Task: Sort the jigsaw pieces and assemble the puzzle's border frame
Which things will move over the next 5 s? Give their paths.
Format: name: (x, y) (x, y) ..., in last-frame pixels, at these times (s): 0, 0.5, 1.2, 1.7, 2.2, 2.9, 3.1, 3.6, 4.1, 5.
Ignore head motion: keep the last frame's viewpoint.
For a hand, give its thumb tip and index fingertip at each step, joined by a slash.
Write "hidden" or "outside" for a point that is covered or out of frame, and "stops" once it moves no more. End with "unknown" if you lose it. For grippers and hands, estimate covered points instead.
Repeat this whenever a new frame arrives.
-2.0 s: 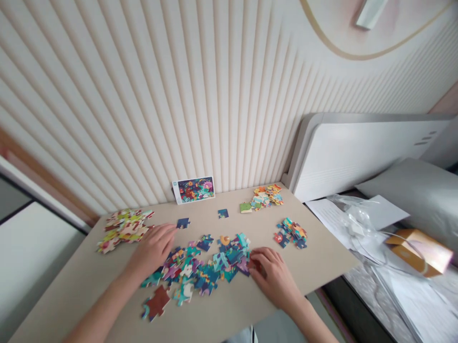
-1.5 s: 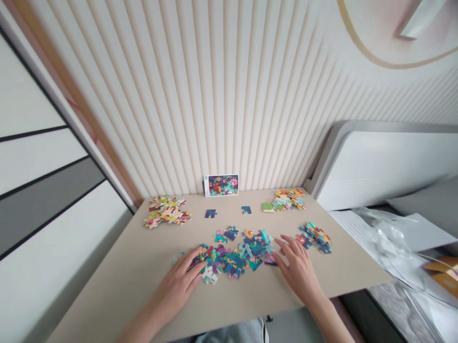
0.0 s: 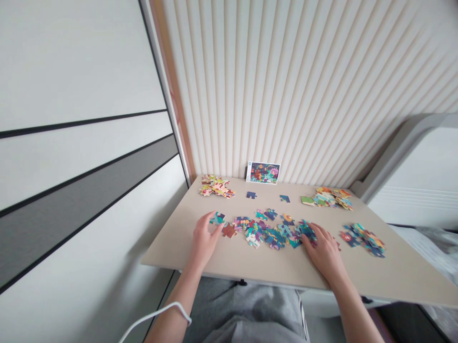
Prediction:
teal patterned puzzle piece: (218, 219) (222, 228) (218, 219) (211, 217) (211, 217) (211, 217) hidden hidden hidden hidden
purple and orange puzzle piece: (242, 223) (242, 223) (242, 223) (242, 223) (235, 221) (233, 222) (221, 217) stops
left hand: (221, 224)/(217, 212) (224, 231)/(228, 221) (221, 221)/(220, 211) (240, 228)/(243, 214) (234, 230)/(236, 213) (231, 229)/(233, 215) (220, 223)/(221, 212) (251, 241)/(258, 224) (251, 245)/(252, 232) (245, 237)/(248, 219)
right hand: (304, 235)/(306, 223) (304, 236)/(304, 226) (303, 236)/(303, 228) (303, 236)/(303, 228) (303, 236)/(303, 228) (303, 236)/(303, 228) (303, 236)/(303, 228) (303, 236)/(302, 227) (299, 238)/(300, 226) (311, 234)/(316, 217)

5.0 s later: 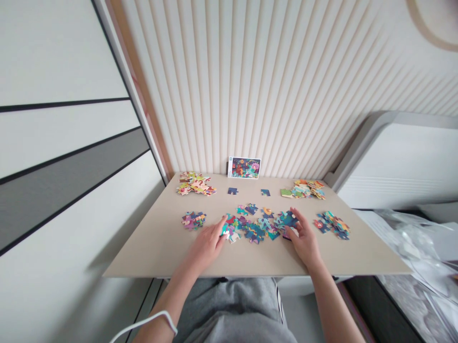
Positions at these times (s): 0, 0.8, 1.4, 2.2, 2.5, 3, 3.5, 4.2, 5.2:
dark teal puzzle piece: (226, 229) (226, 225) (235, 230) (300, 209) stops
teal puzzle piece with red curve: hidden hidden hidden (229, 220) (229, 220) (229, 220) (219, 223) (239, 238) (304, 203)
left hand: (225, 234)/(228, 216) (225, 232)/(228, 222) (229, 238)/(229, 228) (225, 236)/(230, 229) (217, 232)/(220, 226) (221, 227)/(228, 216) (221, 229)/(223, 215) (237, 248)/(238, 232) (233, 239)/(237, 229)
right hand: (288, 226)/(293, 209) (287, 231)/(280, 231) (242, 230)/(240, 232) (305, 208)/(307, 206) (302, 211)/(304, 208) (304, 212)/(302, 211) (305, 215)/(303, 213) (271, 234)/(265, 227) (306, 202)/(309, 201)

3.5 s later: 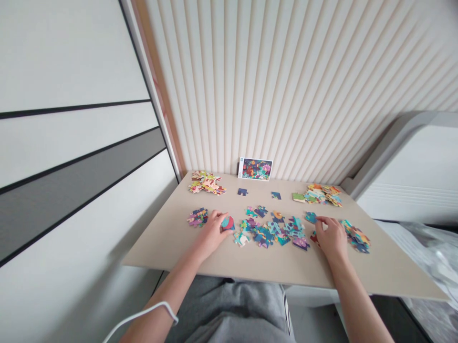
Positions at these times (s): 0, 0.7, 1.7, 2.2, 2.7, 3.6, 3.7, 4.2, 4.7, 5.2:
teal puzzle piece with red curve: (228, 224) (248, 241) (319, 209) (311, 216) (311, 216) hidden hidden hidden hidden hidden
white and teal puzzle piece: (242, 239) hidden (243, 239) (242, 238) (243, 238) (312, 216) stops
left hand: (230, 229)/(232, 216) (245, 251)/(247, 234) (242, 241)/(246, 231) (242, 242)/(241, 231) (240, 241)/(247, 233) (247, 246)/(251, 231) (247, 248)/(252, 233) (244, 244)/(249, 233) (239, 240)/(245, 230) (235, 235)/(239, 228)
right hand: (319, 222)/(316, 220) (282, 240)/(275, 231) (320, 209)/(324, 207) (312, 214)/(313, 207) (270, 242)/(268, 232) (318, 213)/(321, 211) (318, 214)/(322, 210) (274, 244)/(273, 234) (281, 239)/(282, 237) (283, 240)/(282, 237)

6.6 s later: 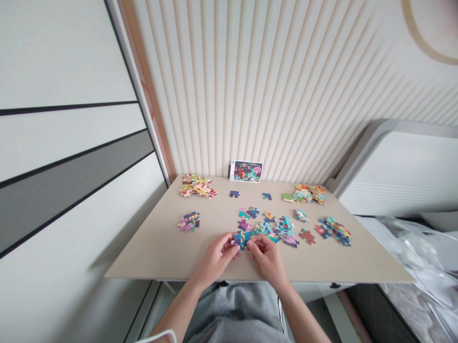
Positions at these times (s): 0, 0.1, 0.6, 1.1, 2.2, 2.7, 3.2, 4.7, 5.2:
blue puzzle piece with yellow streak: (242, 239) (238, 237) (231, 231) (246, 246) (303, 213) (303, 215) (303, 215) hidden hidden
purple and pink puzzle piece: (245, 226) (245, 226) (245, 226) (245, 226) (245, 226) (245, 226) (243, 230) (304, 214) (304, 214)
reddish-brown puzzle piece: (307, 236) (307, 236) (307, 236) (307, 236) (307, 236) (307, 236) (307, 236) (296, 234) (248, 249)
left hand: (239, 246)/(240, 239) (235, 241)/(236, 237) (230, 234)/(230, 229) (240, 246)/(242, 244) (244, 251)/(249, 249) (243, 251)/(249, 250) (243, 251)/(248, 252) (242, 252)/(248, 248) (243, 256)/(249, 240)
right hand: (250, 241)/(249, 246) (255, 240)/(254, 247) (258, 244)/(259, 234) (261, 244)/(263, 242) (306, 211)/(309, 210) (296, 217)/(293, 215) (246, 236)/(243, 229) (297, 242)/(302, 225) (253, 260)/(253, 236)

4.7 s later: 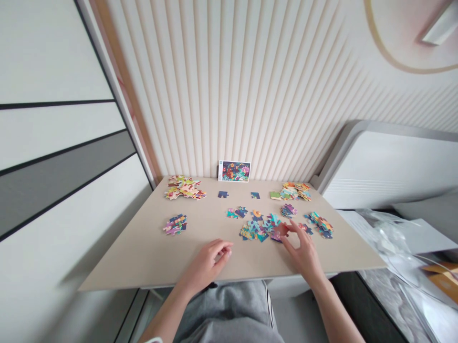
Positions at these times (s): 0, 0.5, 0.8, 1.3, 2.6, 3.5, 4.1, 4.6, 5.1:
reddish-brown puzzle piece: (282, 230) (235, 248) (216, 234) (185, 222) hidden (184, 223) stops
light blue patterned puzzle piece: hidden hidden (251, 227) (246, 231) (288, 210) stops
yellow and green puzzle piece: hidden hidden hidden hidden (242, 241) (229, 248) hidden hidden (233, 243)
navy and turquoise puzzle piece: hidden hidden hidden hidden (249, 233) (248, 238) (233, 244) (233, 245) (225, 233)
left hand: (229, 252)/(235, 247) (231, 256)/(236, 239) (214, 241)/(216, 226) (185, 229)/(185, 220) (193, 236)/(197, 234) (233, 259)/(230, 231) (222, 243)/(227, 234) (230, 254)/(231, 240) (220, 242)/(223, 230)
right hand: (283, 238)/(288, 221) (240, 259)/(240, 235) (244, 249)/(242, 235) (247, 247)/(244, 234) (284, 215)/(282, 210) (246, 243)/(244, 233) (235, 250)/(231, 237) (234, 253)/(232, 236) (236, 252)/(231, 231)

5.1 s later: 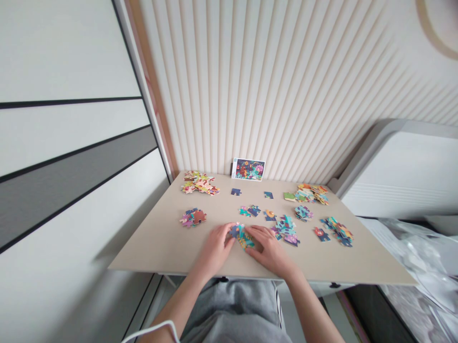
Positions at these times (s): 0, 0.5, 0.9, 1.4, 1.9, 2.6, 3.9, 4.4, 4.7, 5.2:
yellow and green puzzle piece: (246, 241) (251, 235) (256, 235) (279, 222) (305, 209) (304, 212) stops
right hand: (248, 250)/(244, 229) (258, 237)/(253, 227) (261, 233)/(259, 227) (285, 221)/(286, 216) (313, 207)/(312, 205) (301, 215)/(303, 210) (303, 216)/(301, 213) (287, 230)/(286, 220) (298, 222)/(298, 216) (292, 236)/(292, 228)

